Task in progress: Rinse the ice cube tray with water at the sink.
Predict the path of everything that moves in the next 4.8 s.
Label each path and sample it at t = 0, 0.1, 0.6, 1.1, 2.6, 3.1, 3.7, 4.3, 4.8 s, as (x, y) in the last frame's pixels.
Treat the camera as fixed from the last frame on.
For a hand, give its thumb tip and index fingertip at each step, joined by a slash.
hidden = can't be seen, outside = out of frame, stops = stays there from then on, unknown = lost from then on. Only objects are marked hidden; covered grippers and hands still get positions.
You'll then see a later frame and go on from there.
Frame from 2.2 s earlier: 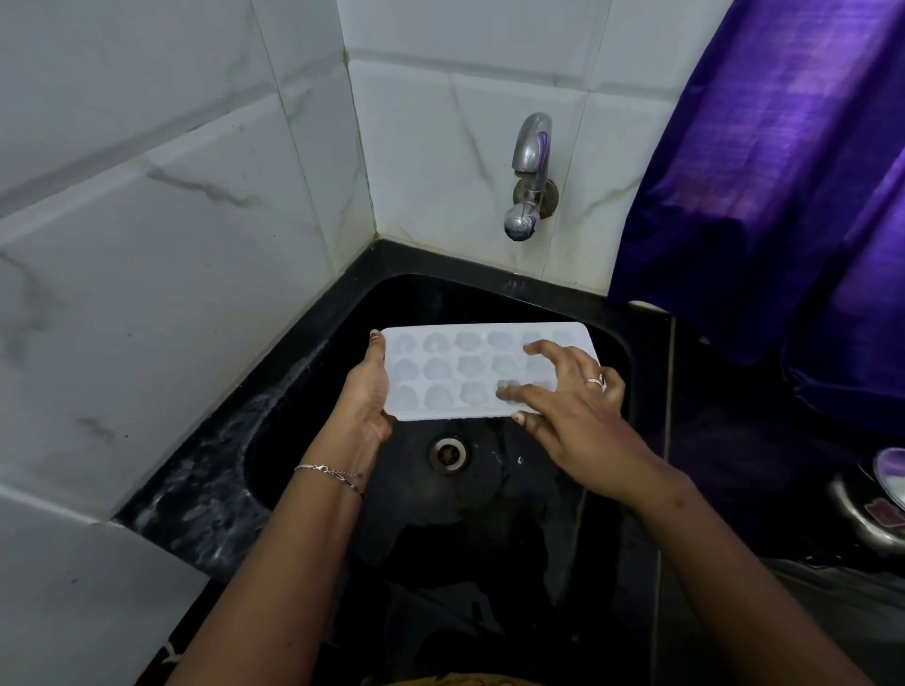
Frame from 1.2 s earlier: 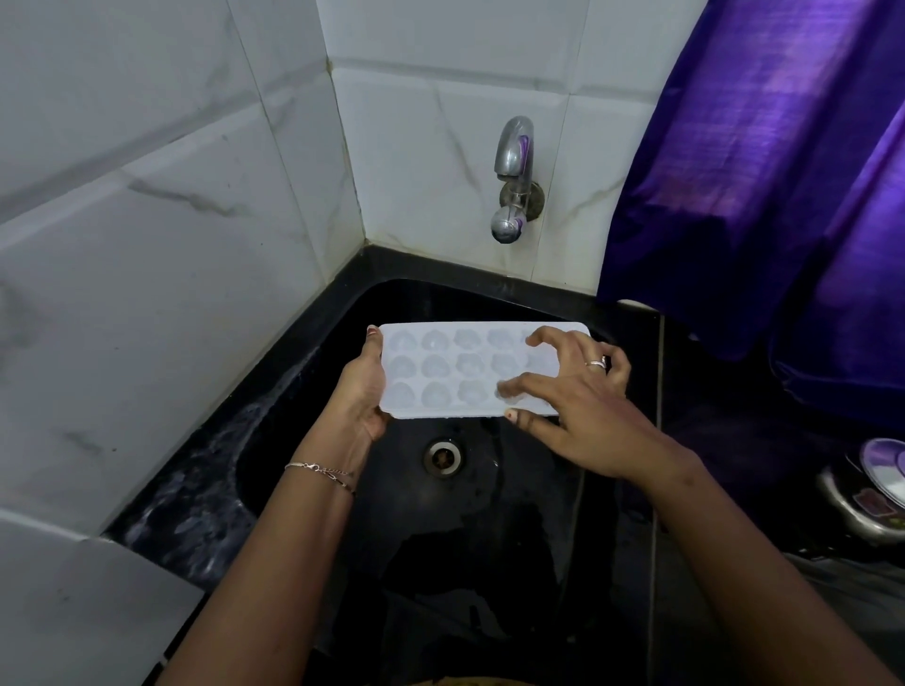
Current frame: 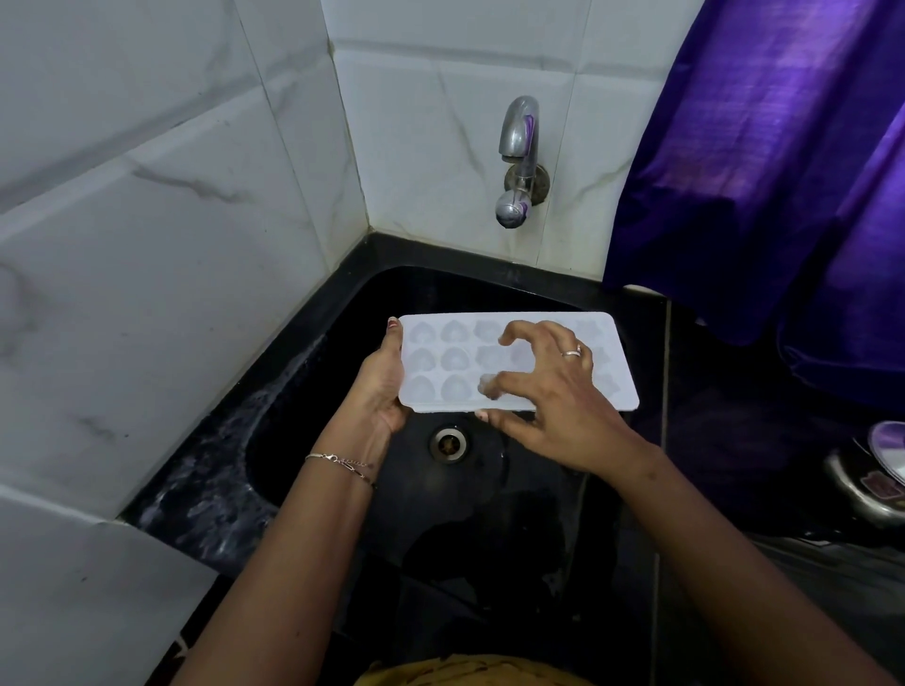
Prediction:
white ice cube tray: (515, 362) (515, 362) (524, 367) (530, 364) (467, 358) (463, 340) (455, 312) (455, 299) (453, 287)
left hand: (394, 321)/(437, 337) (394, 323)/(436, 338) (405, 320)/(448, 340) (405, 323)/(451, 341) (361, 301)/(405, 325) (363, 278)/(403, 302) (364, 246)/(403, 265) (354, 217)/(405, 250) (362, 205)/(381, 248)
right hand: (479, 412)/(485, 397) (480, 412)/(485, 378) (464, 414)/(459, 398) (464, 412)/(468, 393) (567, 338)/(551, 330) (558, 337)/(555, 312) (553, 319)/(562, 282) (565, 306)/(569, 282) (568, 304)/(574, 282)

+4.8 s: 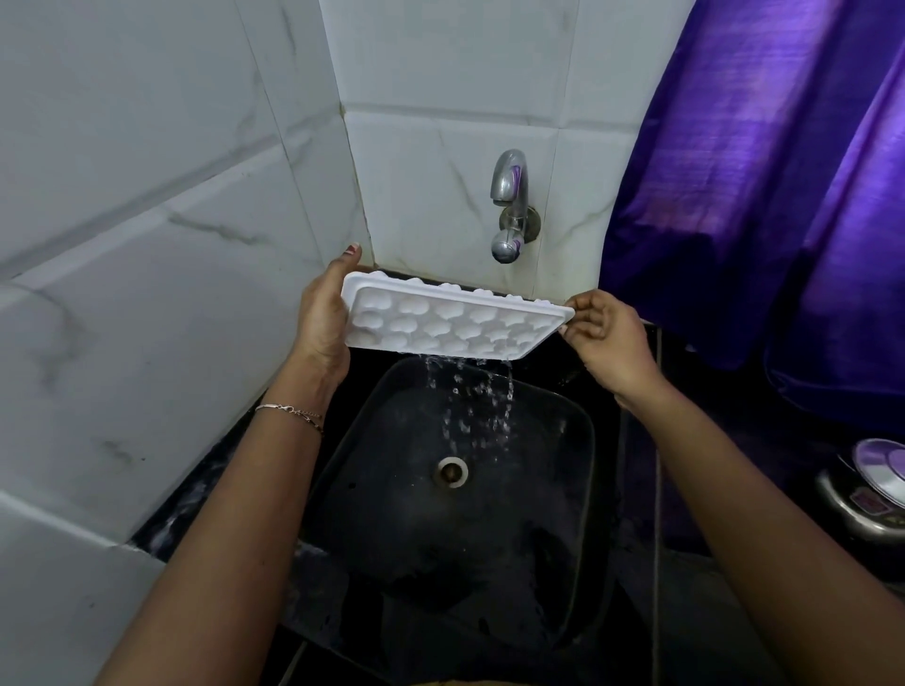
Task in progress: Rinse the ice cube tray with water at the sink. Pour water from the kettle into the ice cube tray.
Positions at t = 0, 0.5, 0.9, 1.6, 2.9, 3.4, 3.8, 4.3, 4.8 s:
white ice cube tray: (451, 315) (459, 315) (464, 311) (465, 339) (552, 446) (776, 595) (826, 608) (820, 598) (822, 599)
left hand: (369, 245)/(386, 282) (345, 234)/(385, 285) (366, 234)/(391, 278) (343, 275)/(398, 289) (449, 407)/(477, 424) (647, 539)/(648, 532) (702, 594)/(687, 549) (702, 564)/(689, 538) (702, 552)/(697, 541)
right hand: (559, 331)/(563, 310) (572, 328)/(578, 313) (581, 330)/(586, 322) (581, 365)/(579, 366) (654, 468)/(663, 440) outside outside outside outside

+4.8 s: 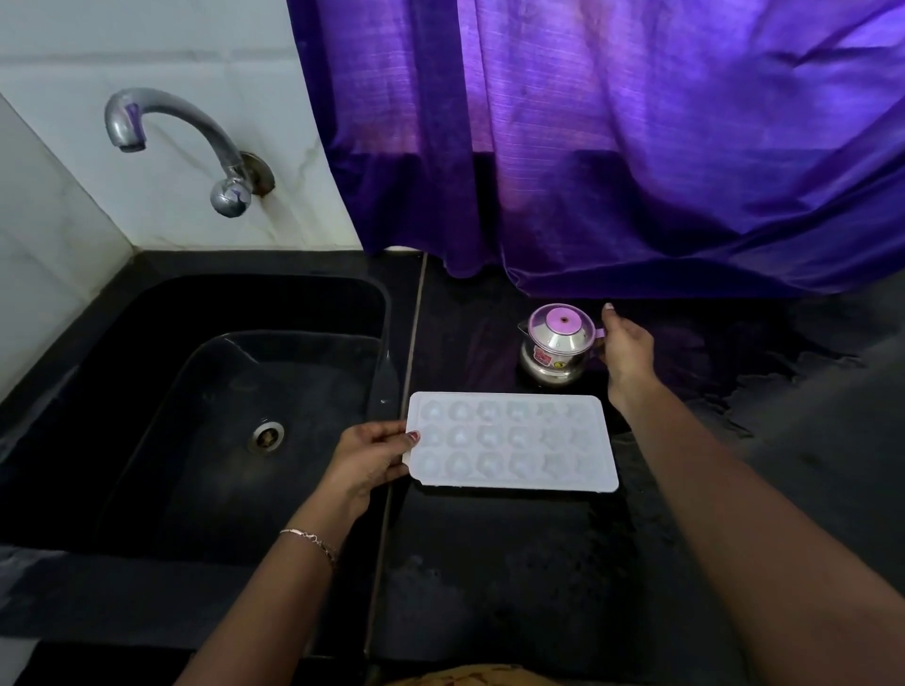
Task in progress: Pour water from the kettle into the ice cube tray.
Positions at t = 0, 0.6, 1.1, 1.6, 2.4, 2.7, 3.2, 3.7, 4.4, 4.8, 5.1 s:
small steel kettle with purple lid top: (557, 344) (586, 352) (668, 395) (655, 416) (644, 414) (644, 415) (647, 410) (633, 400) (618, 395) stops
right hand: (603, 307)/(598, 329) (638, 309)/(622, 329) (699, 348)/(728, 373) (682, 364)/(718, 396) (663, 359)/(701, 385) (662, 360)/(701, 386) (670, 359)/(710, 386) (651, 345)/(695, 370) (634, 339)/(674, 361) stops

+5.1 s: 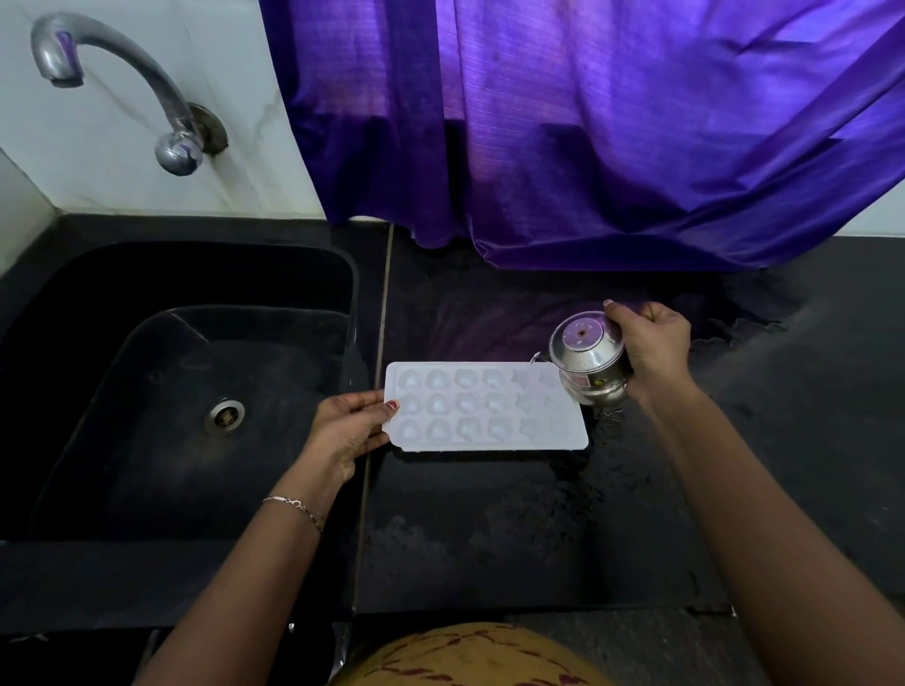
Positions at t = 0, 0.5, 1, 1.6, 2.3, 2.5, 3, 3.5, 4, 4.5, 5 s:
small steel kettle with purple lid top: (591, 355) (580, 349) (560, 349) (556, 352) (528, 346) (523, 347) (522, 346) (508, 342) (496, 345) (489, 340) (466, 341)
right hand: (603, 304)/(640, 321) (595, 294)/(632, 312) (570, 293)/(609, 311) (564, 297)/(601, 314) (534, 290)/(574, 307) (528, 289)/(567, 306) (528, 289)/(567, 306) (511, 285)/(553, 301) (497, 287)/(537, 302) (494, 284)/(535, 298) (465, 281)/(507, 296)

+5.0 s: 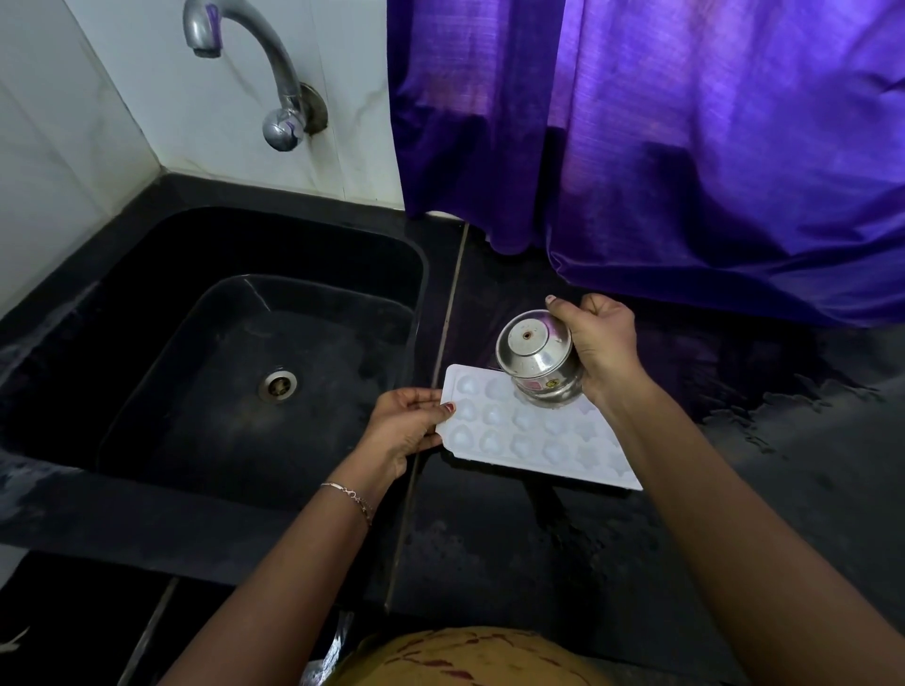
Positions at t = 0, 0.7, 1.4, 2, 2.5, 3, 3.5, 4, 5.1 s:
small steel kettle with purple lid top: (539, 358) (533, 357) (643, 382) (704, 444) (697, 440) (691, 435) (692, 437) (694, 438) (672, 420)
left hand: (454, 406)/(451, 399) (455, 406)/(450, 399) (452, 409)/(442, 397) (491, 469)/(450, 381) (493, 468)/(443, 388) (492, 471)/(442, 390) (490, 468)/(441, 388) stops
right hand: (548, 296)/(593, 319) (539, 296)/(581, 319) (677, 330)/(697, 346) (745, 399)/(787, 434) (733, 392)/(774, 426) (722, 386)/(762, 419) (721, 385)/(761, 417) (731, 392)/(773, 426) (702, 366)/(744, 399)

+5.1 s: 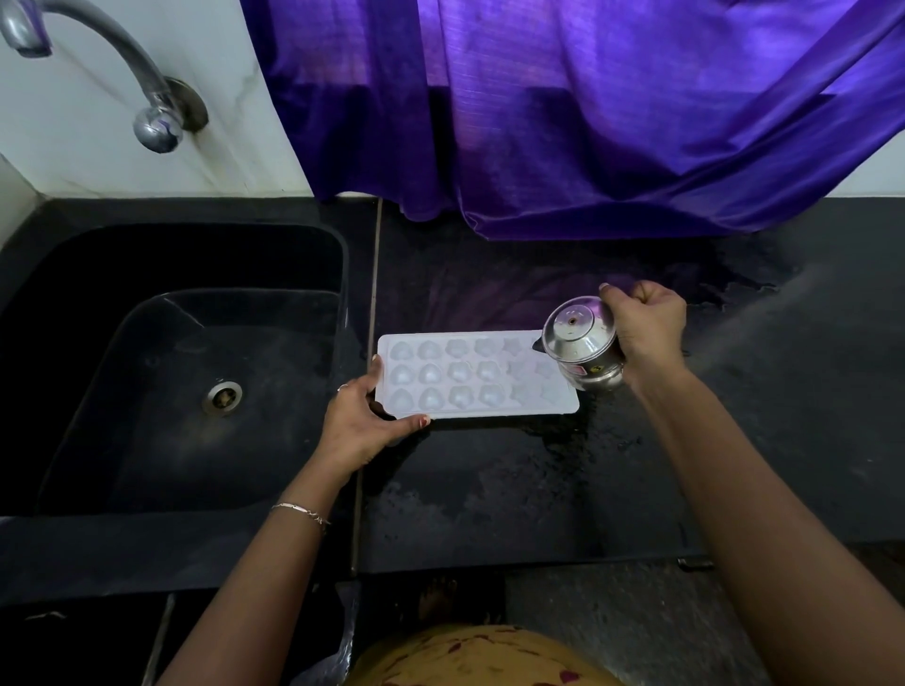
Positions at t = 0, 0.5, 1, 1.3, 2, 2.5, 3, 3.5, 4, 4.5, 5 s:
small steel kettle with purple lid top: (584, 341) (584, 341) (568, 335) (549, 339) (549, 337) (549, 335) (527, 331) (521, 335) (520, 336) (497, 331) (487, 331)
right hand: (602, 286)/(637, 307) (602, 287)/(635, 307) (588, 281)/(622, 299) (564, 285)/(599, 302) (561, 280)/(595, 298) (562, 278)/(594, 296) (542, 274)/(575, 291) (528, 276)/(560, 293) (528, 276)/(561, 294) (505, 272)/(536, 288) (489, 272)/(520, 286)

